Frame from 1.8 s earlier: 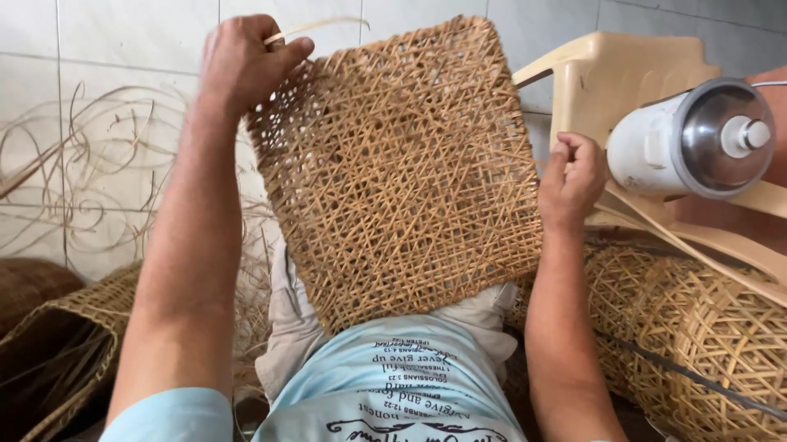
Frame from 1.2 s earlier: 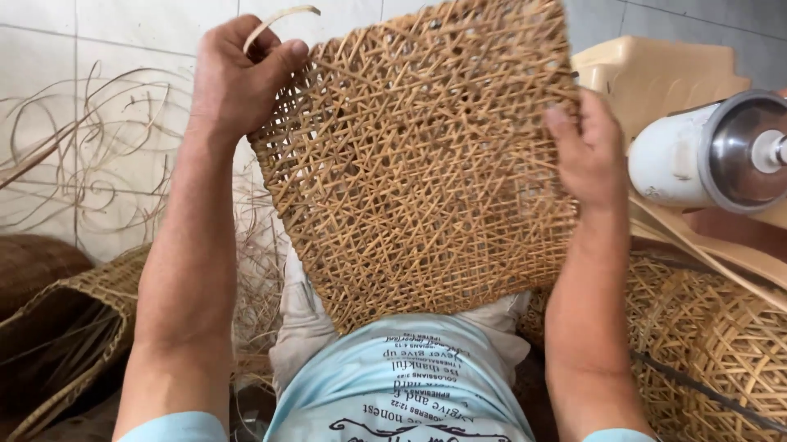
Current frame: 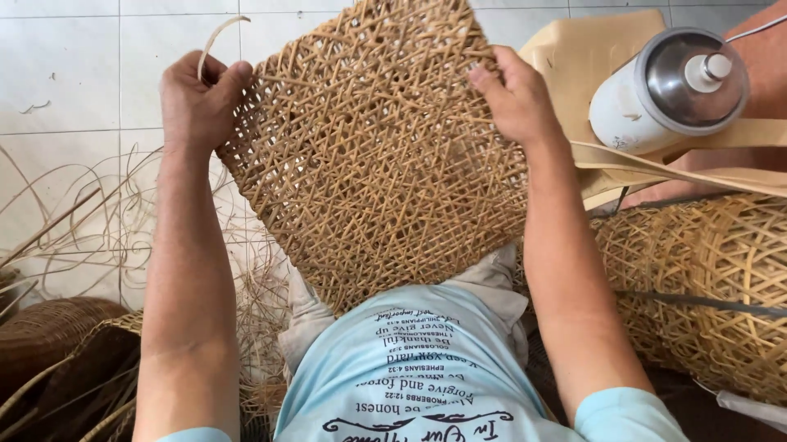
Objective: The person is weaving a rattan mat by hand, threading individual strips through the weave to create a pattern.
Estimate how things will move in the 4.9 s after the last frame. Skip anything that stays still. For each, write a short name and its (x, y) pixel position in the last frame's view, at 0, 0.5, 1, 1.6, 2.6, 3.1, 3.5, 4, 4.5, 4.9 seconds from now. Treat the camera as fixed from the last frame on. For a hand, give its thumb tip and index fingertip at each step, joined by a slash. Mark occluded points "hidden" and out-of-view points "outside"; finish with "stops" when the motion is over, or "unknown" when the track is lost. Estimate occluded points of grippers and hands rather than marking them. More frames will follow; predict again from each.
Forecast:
square woven rattan mat: (379, 153) (377, 162) (368, 180) (368, 180) (368, 180) (355, 181) (367, 177) stops
thin rattan strip: (214, 34) (165, 76) (172, 91) (215, 73) (326, 80) (370, 82) (389, 82) (361, 86) (363, 89) (371, 88)
left hand: (242, 66)/(228, 85) (164, 80)/(178, 83) (85, 119)/(109, 127) (82, 109)/(146, 85) (204, 22)/(233, 33) (344, 151)/(315, 99) (360, 175)/(359, 128) stops
right hand: (476, 69)/(471, 62) (470, 78)/(484, 39) (337, 68)/(320, 59) (271, 90)/(259, 91) (269, 66)/(263, 38) (319, 69)/(314, 56) (336, 79)/(324, 75) (311, 80)/(310, 88) (322, 80)/(310, 79) (332, 75)/(312, 68)

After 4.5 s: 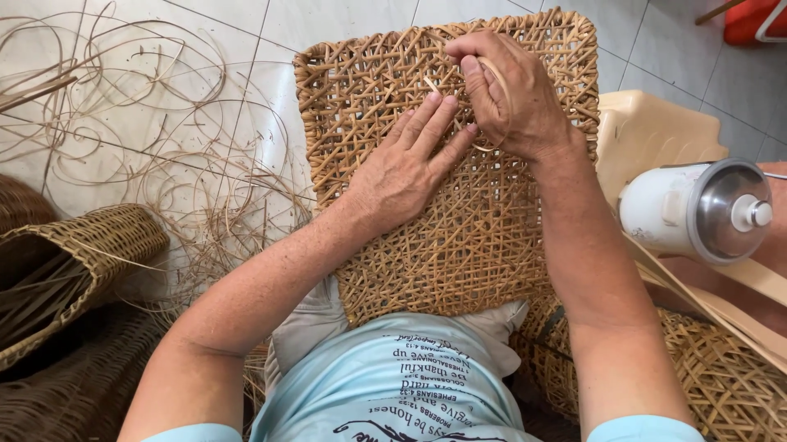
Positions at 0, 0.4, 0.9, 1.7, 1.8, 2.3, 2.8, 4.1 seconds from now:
thin rattan strip: (504, 88) (512, 91) (522, 104) (539, 106) (538, 108) (520, 119) (517, 119) (493, 72)
left hand: (441, 168)/(468, 122) (438, 171)/(469, 127) (432, 173)/(473, 133) (432, 176)/(472, 135) (433, 177)/(471, 135) (437, 176)/(467, 139) (438, 176)/(466, 137) (434, 175)/(473, 137)
right hand: (468, 60)/(453, 52) (479, 59)/(462, 42) (490, 76)/(472, 62) (497, 80)/(480, 62) (498, 80)/(483, 62) (489, 87)/(480, 65) (487, 87)/(478, 65) (447, 54)/(440, 80)

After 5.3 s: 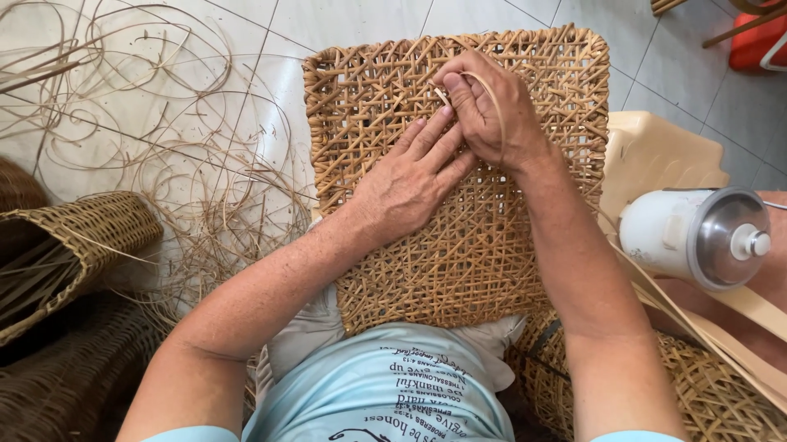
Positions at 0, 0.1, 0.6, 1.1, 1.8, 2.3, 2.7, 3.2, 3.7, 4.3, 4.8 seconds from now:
thin rattan strip: (494, 103) (497, 105) (501, 116) (500, 112) (487, 104) (344, 6) (338, 0) (368, 38) (361, 35) (343, 25) hidden
left hand: (449, 178)/(476, 141) (451, 179)/(472, 142) (453, 174)/(463, 148) (413, 59)/(407, 51) (404, 34)/(399, 40) outside outside outside outside outside unknown
right hand: (448, 76)/(441, 83) (453, 79)/(443, 86) (454, 87)/(442, 89) (447, 82)/(433, 78) (421, 99)/(430, 75) (429, 78)/(430, 82) (425, 78)/(419, 54) (416, 76)/(407, 62) (421, 78)/(407, 76) (409, 85)/(401, 75) (448, 78)/(437, 64)

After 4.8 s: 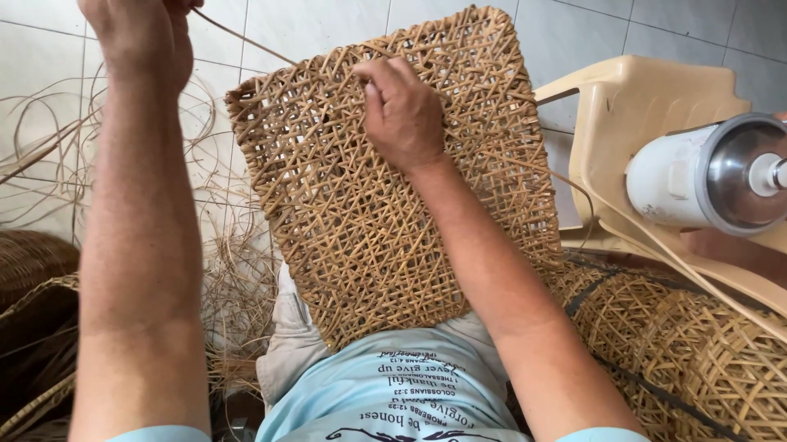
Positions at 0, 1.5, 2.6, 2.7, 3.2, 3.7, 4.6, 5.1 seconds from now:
square woven rattan mat: (400, 180) (384, 182) (384, 182) (384, 182) (376, 186) (376, 181) stops
thin rattan strip: hidden (286, 40) (387, 68) (396, 64) (405, 56) (385, 43) (350, 47) (361, 74)
right hand: (376, 81)/(359, 71) (289, 65)/(249, 4) (336, 50)/(336, 42) (346, 44)/(347, 37) (357, 43)/(351, 36) (333, 34)/(328, 33) (308, 29)/(306, 38) (321, 53)/(325, 60)

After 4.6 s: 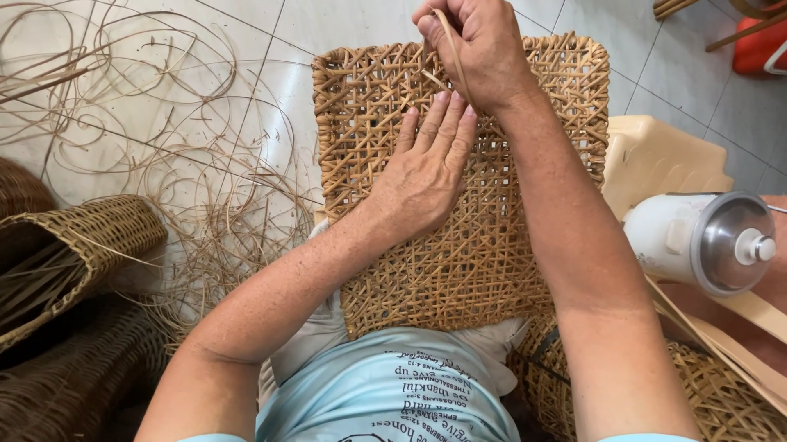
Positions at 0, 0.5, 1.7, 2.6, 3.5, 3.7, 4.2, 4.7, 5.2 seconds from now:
square woven rattan mat: (459, 184) (461, 181) (480, 190) (478, 179) (476, 184) (474, 186) (477, 184) (488, 196) (479, 191)
thin rattan strip: (451, 47) (452, 75) (437, 136) (435, 126) (390, 15) outside outside outside (390, 18)
left hand: (463, 171)/(468, 111) (458, 171)/(468, 118) (431, 194)/(430, 152) (415, 64)/(423, 42) outside outside outside outside/(440, 20) outside
right hand: (423, 19)/(417, 27) (425, 45)/(428, 53) (426, 98)/(425, 100) (424, 84)/(426, 93) (425, 86)/(425, 81) (431, 84)/(428, 83) (406, 82)/(412, 53) (416, 73)/(438, 92) (421, 67)/(435, 87)

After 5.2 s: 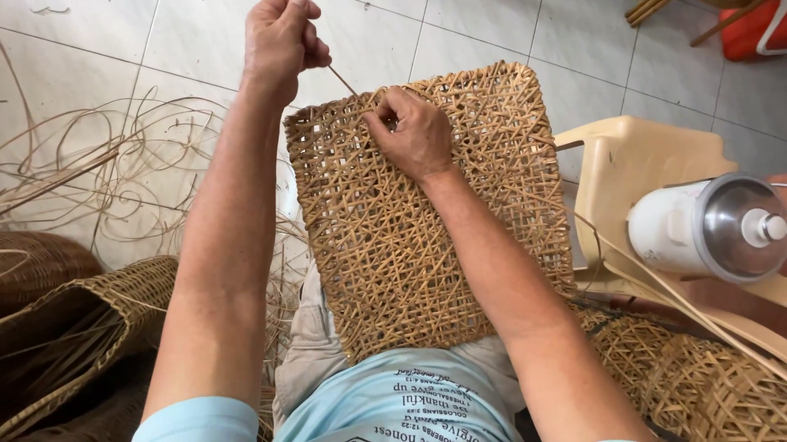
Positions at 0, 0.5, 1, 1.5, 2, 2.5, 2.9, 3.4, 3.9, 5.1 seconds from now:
square woven rattan mat: (433, 212) (433, 216) (433, 215) (432, 220) (429, 220) (462, 233) (519, 301) (572, 321) (607, 354) (629, 358)
thin rattan strip: (337, 75) (333, 71) (312, 33) (337, 87) (306, 63) (325, 82) (415, 114) (404, 37) (525, 146) (495, 131)
left hand: outside/(313, 15) outside/(305, 8) (339, 60)/(348, 77) (313, 3)/(314, 54) (245, 3)/(289, 26) outside/(283, 25) (411, 189)/(360, 172) (462, 199)/(401, 209) (530, 265)/(484, 268) (540, 226)/(509, 244)
right hand: (373, 110)/(387, 125) (381, 109)/(388, 123) (385, 102)/(384, 86) (369, 115)/(385, 100) (395, 91)/(381, 89) (465, 112)/(423, 90) (531, 182)/(500, 153) (502, 257)/(557, 191) (543, 280)/(557, 213) (574, 310)/(603, 271)

